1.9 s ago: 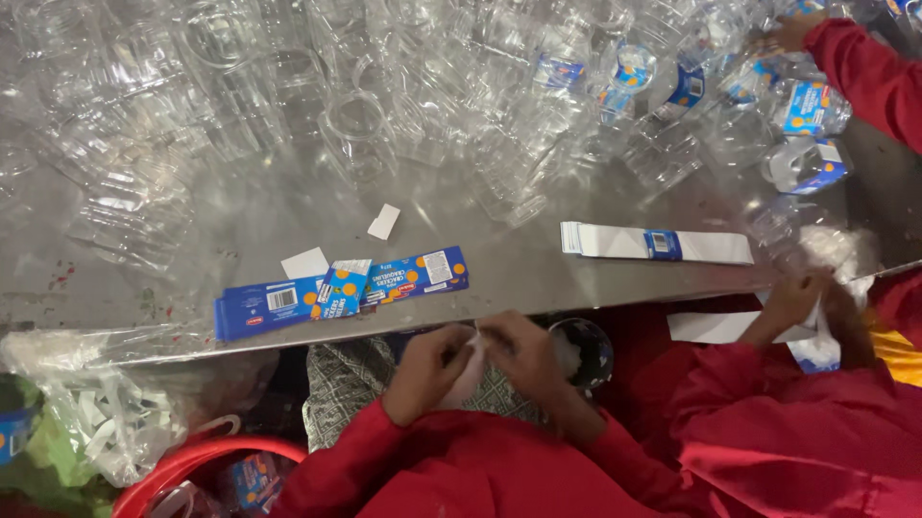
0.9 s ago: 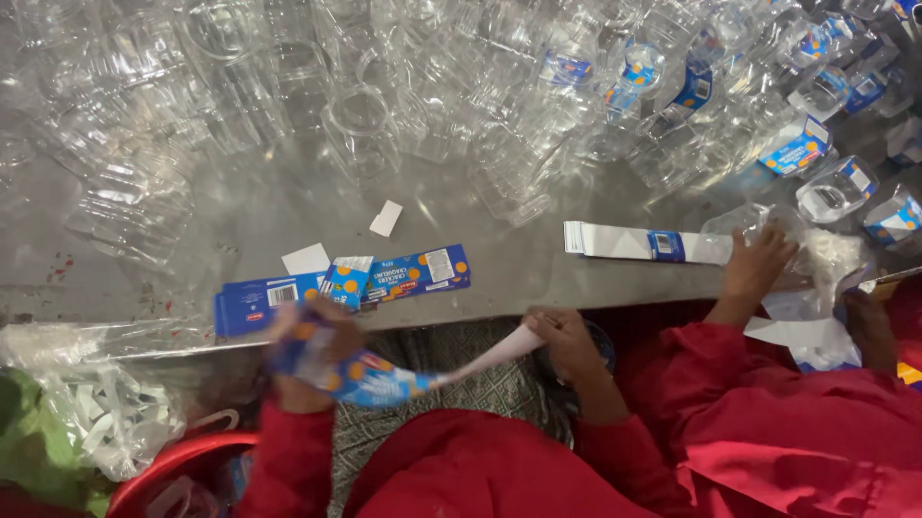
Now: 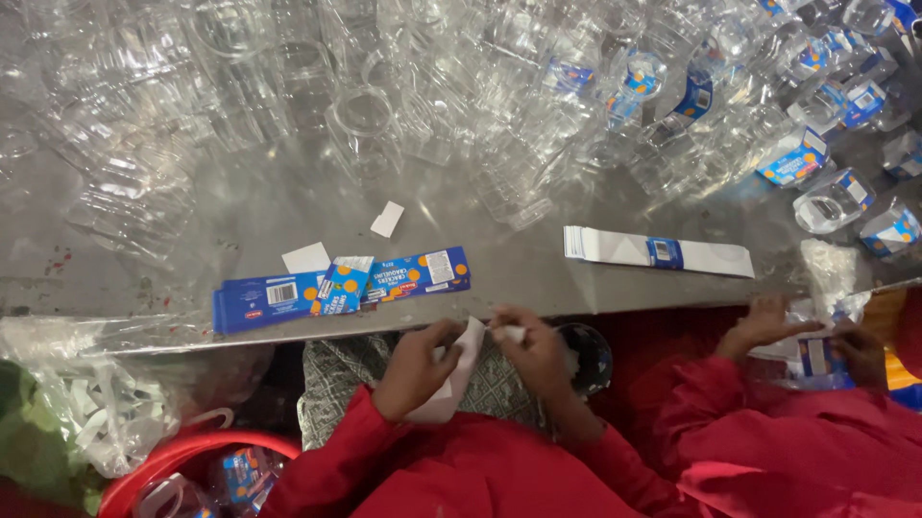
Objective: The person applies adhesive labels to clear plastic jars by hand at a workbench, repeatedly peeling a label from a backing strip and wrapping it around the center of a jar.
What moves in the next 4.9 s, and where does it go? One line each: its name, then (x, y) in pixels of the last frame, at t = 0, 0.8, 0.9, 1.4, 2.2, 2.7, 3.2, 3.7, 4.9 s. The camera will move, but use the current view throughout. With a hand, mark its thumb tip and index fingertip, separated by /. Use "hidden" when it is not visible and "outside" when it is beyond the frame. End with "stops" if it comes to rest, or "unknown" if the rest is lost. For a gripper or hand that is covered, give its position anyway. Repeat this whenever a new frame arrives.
blue cracker label: (449, 377) (460, 373) (522, 383) (555, 357) (561, 365) (518, 398) (514, 399) (421, 262) (432, 305)
clear plastic jar: (366, 134) (366, 134) (366, 134) (366, 134) (449, 375) (452, 378) (455, 376) (426, 262) (422, 303)
left hand: (460, 347)/(463, 325) (473, 350)/(474, 329) (522, 369)/(530, 351) (405, 188)/(425, 147) (447, 346)/(444, 332) (437, 396)/(444, 383) (445, 368)/(443, 336) (391, 299)/(383, 288) (421, 336)/(393, 321)
right hand: (501, 334)/(499, 317) (570, 349)/(570, 337) (564, 348)/(560, 336) (562, 336)/(553, 333) (562, 342)/(558, 339) (506, 372)/(516, 379) (492, 348)/(485, 332) (484, 332)/(472, 329) (446, 353)/(430, 345)

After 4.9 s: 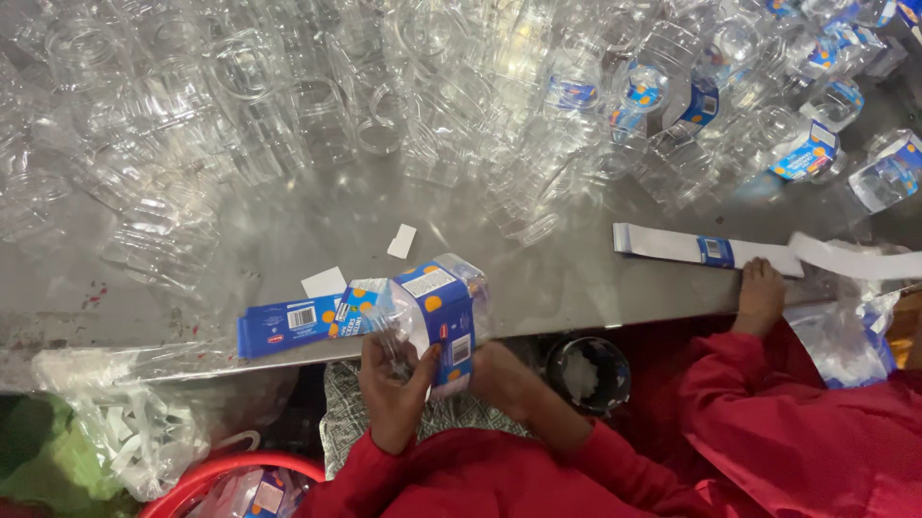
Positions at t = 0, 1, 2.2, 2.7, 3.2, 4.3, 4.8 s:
blue cracker label: hidden (431, 363) (460, 368) (428, 412) (471, 409) (457, 396) (460, 375)
left hand: (434, 349)/(406, 336) (415, 324)/(432, 317) (451, 357)/(441, 363) (387, 364)/(403, 371) (483, 389)/(481, 382) (459, 371)/(469, 347) (460, 364)/(465, 343)
right hand: (460, 366)/(444, 359) (465, 434)/(451, 421) (495, 350)/(482, 339) (523, 336)/(519, 347) (477, 361)/(486, 363) (496, 338)/(491, 339) (588, 363)/(588, 354)

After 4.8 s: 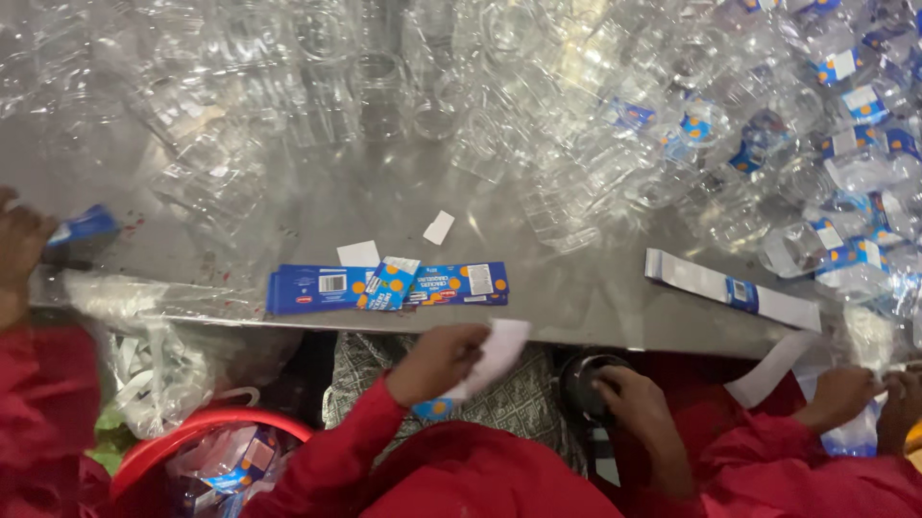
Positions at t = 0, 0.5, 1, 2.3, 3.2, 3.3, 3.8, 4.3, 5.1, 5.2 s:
blue cracker label: (478, 367) (566, 425) (634, 376) (522, 429) (491, 360) (476, 317) (484, 328) (483, 374) (176, 449) (176, 449)
clear plastic jar: (205, 190) (205, 190) (277, 203) (489, 388) (479, 381) (485, 356) (474, 322) (474, 369) (177, 438) (177, 438)
small white paper scrap: (439, 227) (439, 227) (439, 227) (439, 227) (439, 227) (439, 227) (439, 227) (439, 227) (449, 238) (470, 244)
left hand: (480, 356)/(488, 337) (404, 284)/(408, 259) (300, 219)/(234, 188) (473, 407)/(460, 398) (459, 353)/(466, 332) (440, 330)/(454, 318) (457, 346)/(451, 326) (454, 366)/(456, 342) (460, 315)/(461, 294) (465, 314)/(465, 287)
right hand: (598, 380)/(598, 371) (558, 369)/(550, 364) (657, 331)/(652, 329) (531, 407)/(538, 403) (516, 403)/(509, 344) (517, 397)/(506, 344) (523, 368)/(516, 348) (526, 328)/(540, 321) (449, 246)/(440, 228) (474, 244)/(465, 235)

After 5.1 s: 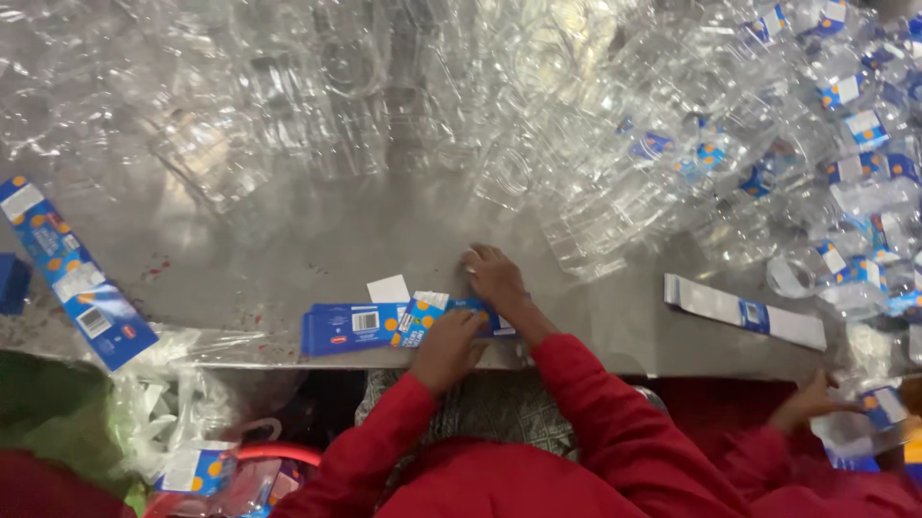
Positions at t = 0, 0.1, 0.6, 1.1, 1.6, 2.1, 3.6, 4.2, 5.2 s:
blue cracker label: hidden hidden (416, 321) (418, 316) (412, 319) (547, 359) (531, 408) (534, 403) (528, 415)
small white paper scrap: (471, 265) (491, 271) (647, 415) hidden hidden hidden hidden hidden hidden
left hand: (485, 345)/(486, 323) (489, 342)/(488, 315) (483, 333)/(479, 308) (476, 316)/(474, 307) (482, 316)/(473, 318) (549, 358)/(547, 363) (530, 394)/(535, 367) stops
right hand: (470, 272)/(461, 255) (495, 270)/(486, 261) (631, 408)/(635, 391) (624, 395)/(627, 386) (619, 396)/(618, 389) (597, 384)/(593, 360) (589, 356)/(584, 349) (600, 348)/(591, 350) (542, 374)/(541, 363)

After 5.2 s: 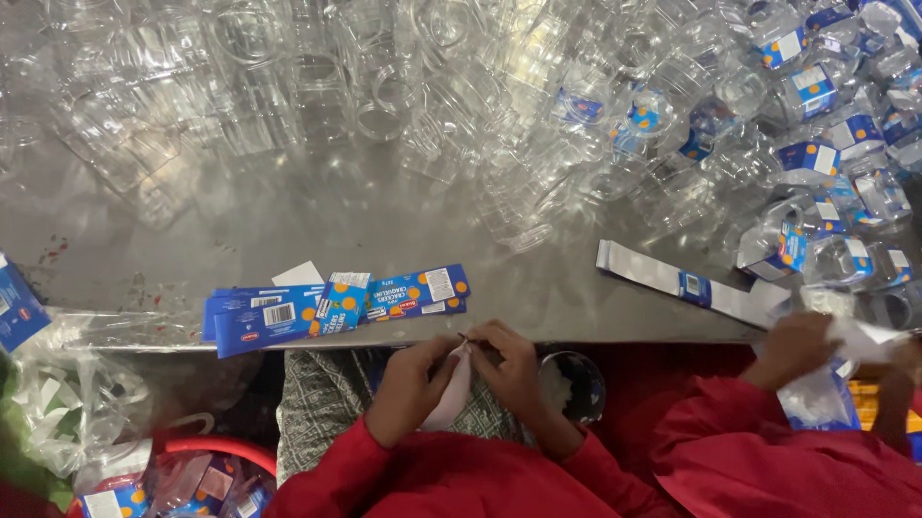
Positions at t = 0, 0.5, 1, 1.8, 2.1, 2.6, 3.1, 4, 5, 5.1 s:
blue cracker label: (452, 386) (441, 381) (446, 376) (424, 412) (463, 386) (455, 367) (562, 417) (585, 426) (563, 389) (537, 405)
clear plastic jar: (516, 209) (516, 209) (516, 209) (516, 209) (516, 209) (516, 209) (516, 209) (536, 218) (456, 394) (458, 392)
left hand: (456, 358)/(458, 338) (446, 357)/(446, 333) (445, 358)/(446, 335) (393, 337)/(415, 342) (470, 371)/(470, 358) (454, 359)/(457, 337) (548, 406)/(563, 394) (488, 221)/(500, 197) (470, 375)/(459, 327) (457, 400)/(454, 340)
right hand: (472, 345)/(470, 333) (510, 323)/(503, 322) (515, 317)/(507, 320) (504, 349)/(500, 354) (501, 343)/(500, 337) (542, 335)/(535, 333) (569, 394)/(561, 374) (745, 260)/(746, 255) (570, 379)/(566, 383) (549, 393)/(548, 398)

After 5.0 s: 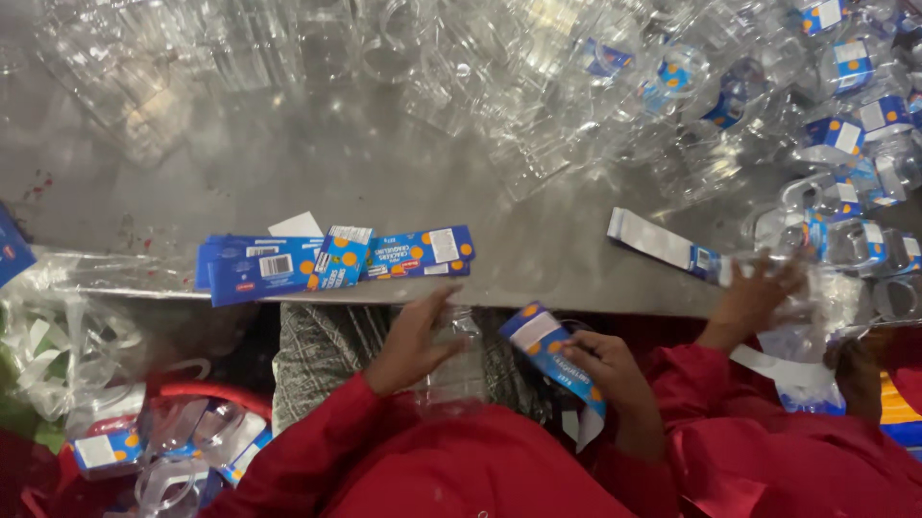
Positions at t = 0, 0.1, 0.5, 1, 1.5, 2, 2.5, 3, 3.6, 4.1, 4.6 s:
blue cracker label: (559, 360) (531, 374) (486, 377) (463, 359) (429, 281) (470, 333) (461, 365) hidden hidden hidden hidden
clear plastic jar: (451, 363) (453, 362) (449, 364) (437, 364) (413, 253) (453, 328) (449, 352) hidden hidden hidden hidden
blue cracker label: hidden hidden hidden hidden hidden hidden hidden (334, 268) (334, 268) (341, 262) (465, 301)
left hand: (465, 343)/(457, 293) (452, 368)/(451, 307) (428, 369)/(424, 365) (428, 341)/(430, 315) (402, 300)/(389, 279) (437, 324)/(433, 306) (440, 351)/(435, 317) (228, 419)/(201, 425) (416, 275)/(408, 239) (418, 260)/(407, 258) (473, 310)/(473, 313)
right hand: (567, 350)/(562, 354) (544, 363)/(543, 368) (493, 353)/(505, 354) (476, 355)/(470, 321) (486, 347)/(476, 322) (489, 320)/(491, 309) (464, 323)/(461, 288) (476, 344)/(474, 317) (472, 369)/(468, 338) (471, 372)/(468, 343) (510, 340)/(510, 309)

